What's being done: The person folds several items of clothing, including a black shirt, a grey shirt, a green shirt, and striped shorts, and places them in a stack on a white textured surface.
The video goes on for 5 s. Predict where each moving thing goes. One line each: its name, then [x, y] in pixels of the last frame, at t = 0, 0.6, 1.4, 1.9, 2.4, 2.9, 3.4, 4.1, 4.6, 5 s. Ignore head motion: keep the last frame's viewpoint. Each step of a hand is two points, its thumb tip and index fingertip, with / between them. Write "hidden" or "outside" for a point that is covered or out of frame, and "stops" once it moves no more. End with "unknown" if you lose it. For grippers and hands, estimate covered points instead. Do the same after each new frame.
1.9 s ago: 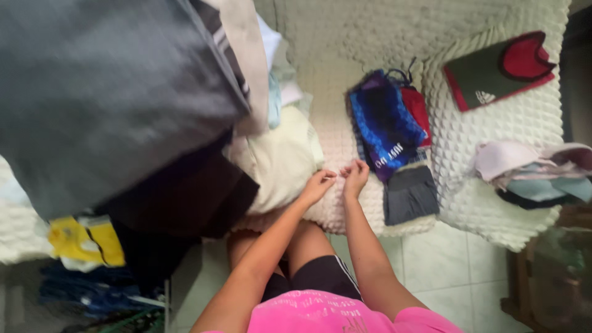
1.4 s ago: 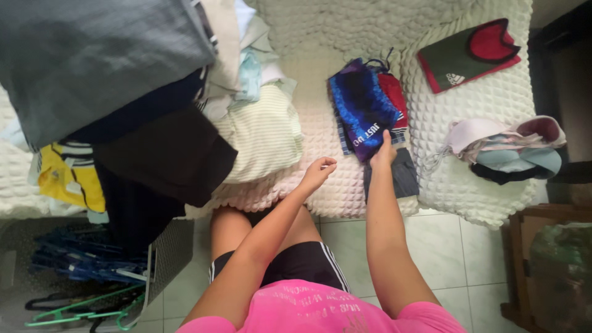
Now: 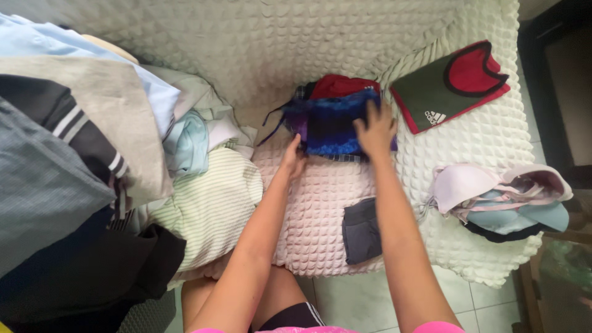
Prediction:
stack of folded shorts with blue patterned pair on top: [338, 122] [308, 141] stops
grey garment: [42, 190] [42, 190] [39, 191] outside outside outside outside stops
black shirt with white-striped trim: [106, 259] [106, 259] [106, 259] [106, 251] [25, 237] [19, 233] outside [27, 236] [103, 264] [159, 284]
left hand: [299, 135]/[308, 134] [251, 214]/[238, 196] [77, 280]/outside [8, 259]/outside outside outside outside [16, 311]/[37, 290] [78, 323]/[72, 303] outside
right hand: [356, 125]/[369, 106] [278, 162]/[292, 140] [86, 244]/[106, 187] [51, 277]/outside outside [3, 266]/outside [37, 285]/outside outside/[64, 320] [156, 324]/[152, 310] [158, 318]/[165, 291]

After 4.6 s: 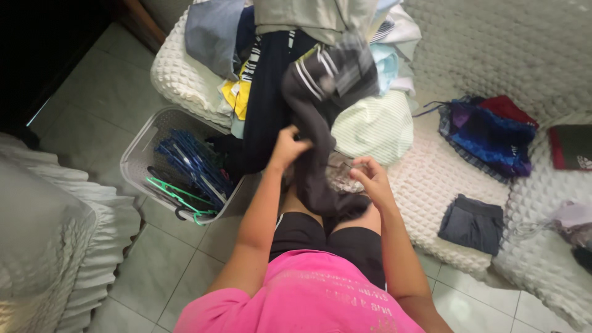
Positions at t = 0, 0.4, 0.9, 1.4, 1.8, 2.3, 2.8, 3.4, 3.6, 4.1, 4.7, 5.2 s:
black shirt with white-striped trim: [316, 125] [349, 160] [374, 182] [350, 174] [382, 202] [372, 178] [348, 202] [343, 215] stops
left hand: [313, 140]/[312, 128] [349, 138]/[332, 135] [323, 169]/[319, 142] [320, 143]/[325, 139] [313, 199]/[319, 173] [293, 148]/[289, 142] [259, 256]/[257, 234] [273, 164]/[267, 170] [262, 167]/[259, 163] [236, 168]/[249, 176] [247, 159]/[256, 178] [267, 166]/[262, 168]
right hand: [349, 176]/[351, 166] [334, 180]/[347, 167] [412, 154]/[413, 143] [393, 180]/[395, 169] [475, 194]/[473, 191] [486, 190]/[463, 169] [421, 273]/[422, 254] [432, 201]/[445, 206] [414, 204]/[436, 205] [444, 201]/[425, 203] [454, 192]/[435, 191] [461, 194]/[455, 191]

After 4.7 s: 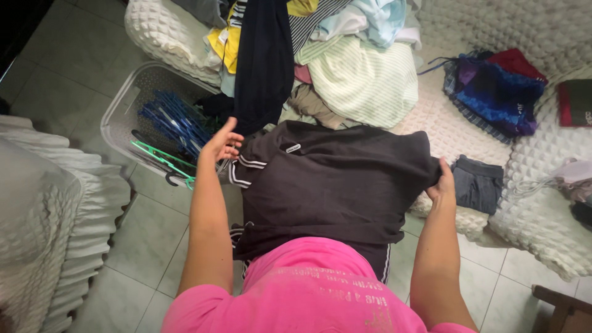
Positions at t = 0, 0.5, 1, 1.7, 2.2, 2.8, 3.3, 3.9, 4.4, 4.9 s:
black shirt with white-striped trim: [331, 181] [330, 181] [333, 177] [329, 182] [333, 173] [339, 113] [328, 163] [327, 166] [327, 173] [325, 170]
left hand: [231, 120]/[242, 141] [252, 127]/[247, 129] [234, 120]/[236, 119] [235, 132]/[236, 139] [228, 118]/[230, 119] [166, 91]/[162, 84] [210, 178]/[210, 180] [186, 186]/[191, 183] [235, 157]/[231, 154] [250, 139]/[243, 134]
right hand: [444, 153]/[426, 151] [452, 154]/[446, 151] [456, 159]/[444, 155] [446, 163]/[435, 162] [479, 149]/[459, 151] [551, 153]/[529, 142] [446, 182]/[448, 192] [447, 202]/[448, 208] [407, 190]/[408, 178] [402, 182]/[404, 180]

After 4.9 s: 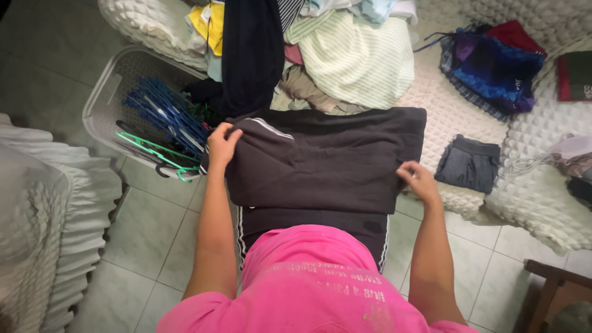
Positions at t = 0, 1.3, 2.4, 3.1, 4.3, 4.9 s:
black shirt with white-striped trim: [319, 161] [325, 161] [326, 156] [325, 178] [320, 171] [317, 179]
left hand: [240, 131]/[233, 127] [268, 128]/[266, 124] [288, 122]/[286, 118] [292, 123]/[290, 118] [295, 115]/[296, 109] [280, 100]/[256, 99]
right hand: [398, 170]/[400, 168] [291, 149]/[297, 140] [371, 142]/[384, 124] [389, 185]/[408, 184] [396, 192]/[397, 199] [392, 198]/[389, 200]

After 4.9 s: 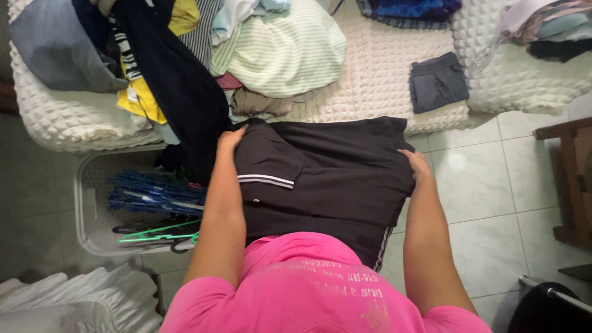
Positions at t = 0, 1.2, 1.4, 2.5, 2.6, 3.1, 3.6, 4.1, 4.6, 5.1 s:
black shirt with white-striped trim: [322, 171] [322, 178] [325, 182] [333, 172] [333, 172] [340, 160] [340, 164] [333, 185] [324, 191] [326, 191]
left hand: [250, 123]/[229, 135] [231, 124]/[238, 124] [254, 123]/[249, 132] [266, 119]/[250, 111] [270, 122]/[254, 121] [257, 80]/[259, 80] [228, 116]/[223, 118] [216, 161]/[210, 168] [236, 137]/[228, 140] [229, 121]/[229, 117]
right hand: [398, 147]/[398, 150] [449, 152]/[438, 146] [425, 155]/[422, 159] [457, 148]/[459, 144] [455, 145]/[455, 143] [477, 147]/[478, 145] [485, 164]/[495, 162] [471, 190]/[466, 190] [434, 172]/[422, 175] [437, 175]/[424, 176]

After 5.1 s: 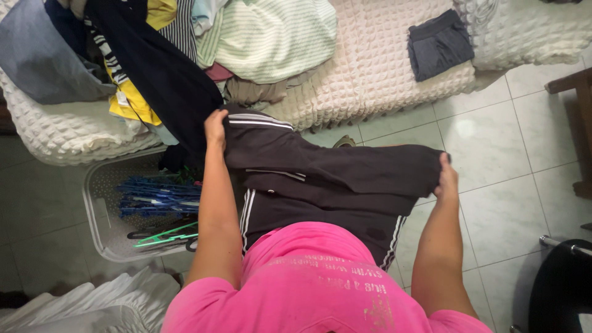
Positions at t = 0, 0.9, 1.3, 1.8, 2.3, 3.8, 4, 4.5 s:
black shirt with white-striped trim: [328, 174] [339, 167] [396, 161] [392, 170] [388, 169] [329, 148] [322, 150] [321, 150]
left hand: [224, 109]/[224, 106] [291, 148]/[286, 126] [325, 161]/[320, 135] [297, 164]/[302, 146] [295, 161]/[299, 155] [277, 140]/[269, 124] [278, 146]/[276, 137] [271, 150]/[263, 141]
right hand: [443, 149]/[431, 152] [450, 160]/[435, 152] [589, 163]/[576, 145] [536, 167]/[533, 139] [513, 152]/[505, 122] [397, 176]/[394, 157] [388, 189]/[390, 171] [388, 185]/[377, 177]

